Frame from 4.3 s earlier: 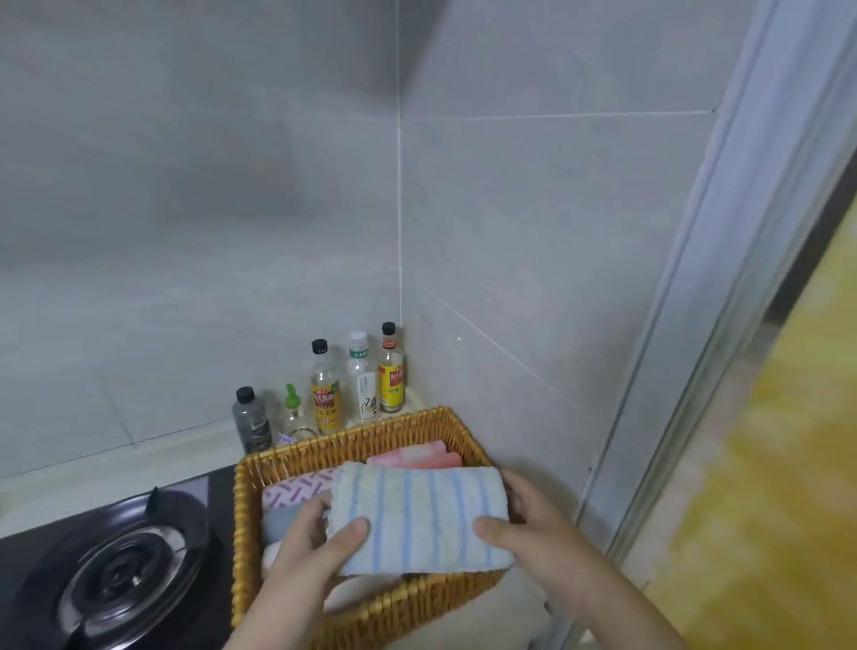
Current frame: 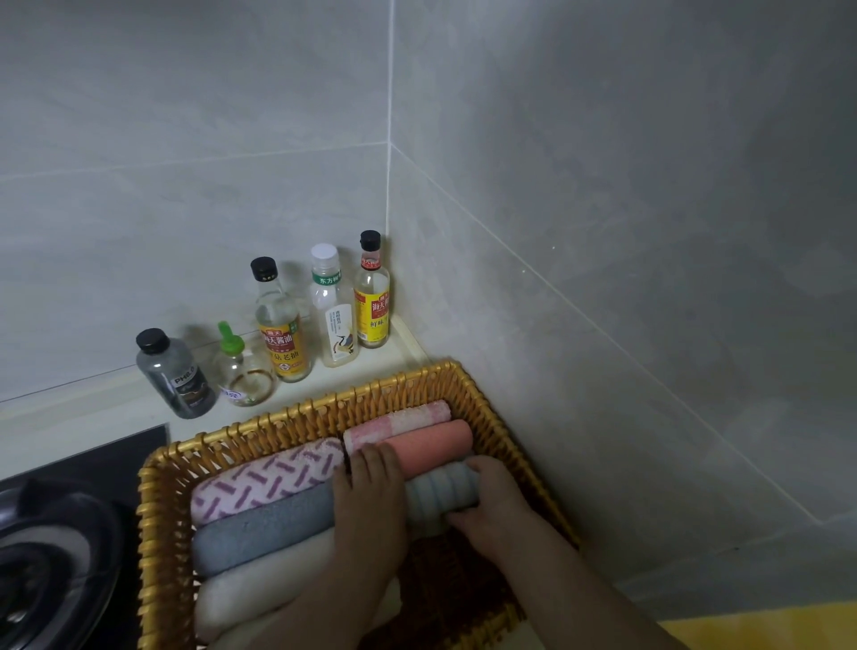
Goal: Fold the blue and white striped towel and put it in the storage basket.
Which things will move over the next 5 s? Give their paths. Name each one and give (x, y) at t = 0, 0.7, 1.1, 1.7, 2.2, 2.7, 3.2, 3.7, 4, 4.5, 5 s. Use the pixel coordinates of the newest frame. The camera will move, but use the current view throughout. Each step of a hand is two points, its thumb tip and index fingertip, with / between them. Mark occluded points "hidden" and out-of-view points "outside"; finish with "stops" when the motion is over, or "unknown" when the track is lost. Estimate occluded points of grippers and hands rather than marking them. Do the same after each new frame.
left hand: (394, 508)/(376, 454) (413, 575)/(376, 477) (423, 565)/(420, 564) (446, 540)/(450, 527) (433, 515)/(447, 507) (382, 497)/(416, 467) (362, 493)/(411, 462) (360, 475)/(418, 481) (360, 480)/(409, 473) (368, 476)/(419, 496) (467, 537)/(471, 517)
right hand: (461, 466)/(454, 469) (455, 485)/(462, 479) (484, 495)/(483, 479) (475, 487)/(446, 466) (437, 455)/(397, 425) (416, 441)/(406, 404) (396, 457)/(386, 414) (393, 456)/(388, 417) (395, 456)/(388, 421) (397, 448)/(389, 415) (397, 437)/(390, 414)

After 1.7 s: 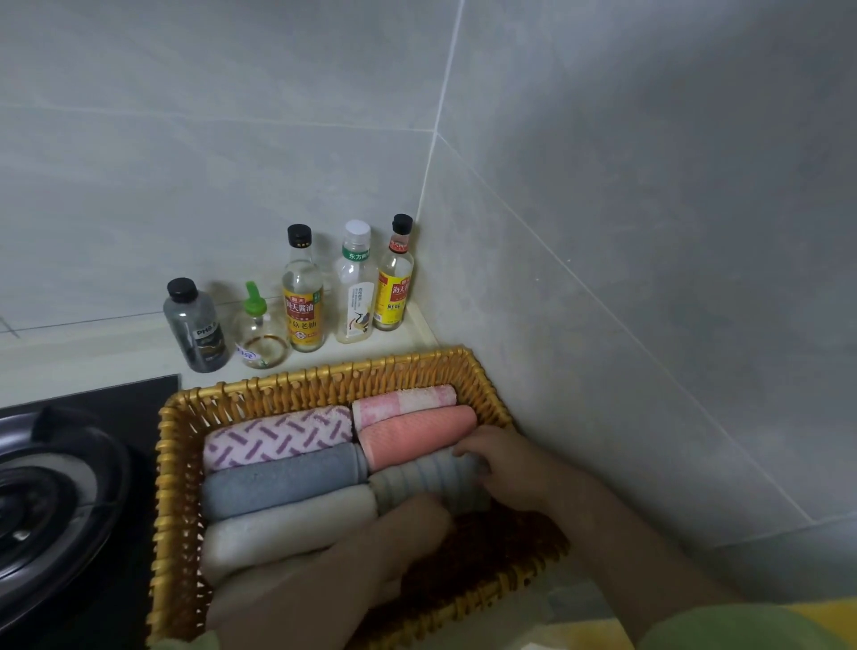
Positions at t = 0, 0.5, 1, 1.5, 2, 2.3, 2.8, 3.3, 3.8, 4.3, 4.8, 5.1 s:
blue and white striped towel: (427, 481) (433, 483) (426, 472) (428, 470) (433, 469) (432, 466) (433, 466) (434, 481) (432, 468) (434, 470) (426, 461) (424, 457)
left hand: (442, 518)/(445, 507) (433, 492)/(445, 488) (387, 468)/(421, 446) (370, 461)/(416, 440) (371, 442)/(419, 460) (369, 448)/(411, 452) (377, 446)/(418, 474) (464, 516)/(468, 500) (488, 526)/(477, 462) (475, 542)/(490, 487) (455, 519)/(479, 457) (470, 531)/(476, 449)
right hand: (477, 470)/(450, 448) (443, 437)/(407, 403) (423, 421)/(417, 386) (402, 433)/(395, 393) (400, 432)/(396, 396) (401, 433)/(396, 399) (405, 425)/(399, 394) (407, 414)/(400, 393) (413, 414)/(397, 404) (416, 453)/(394, 401) (415, 450)/(394, 399) (409, 449)/(395, 395)

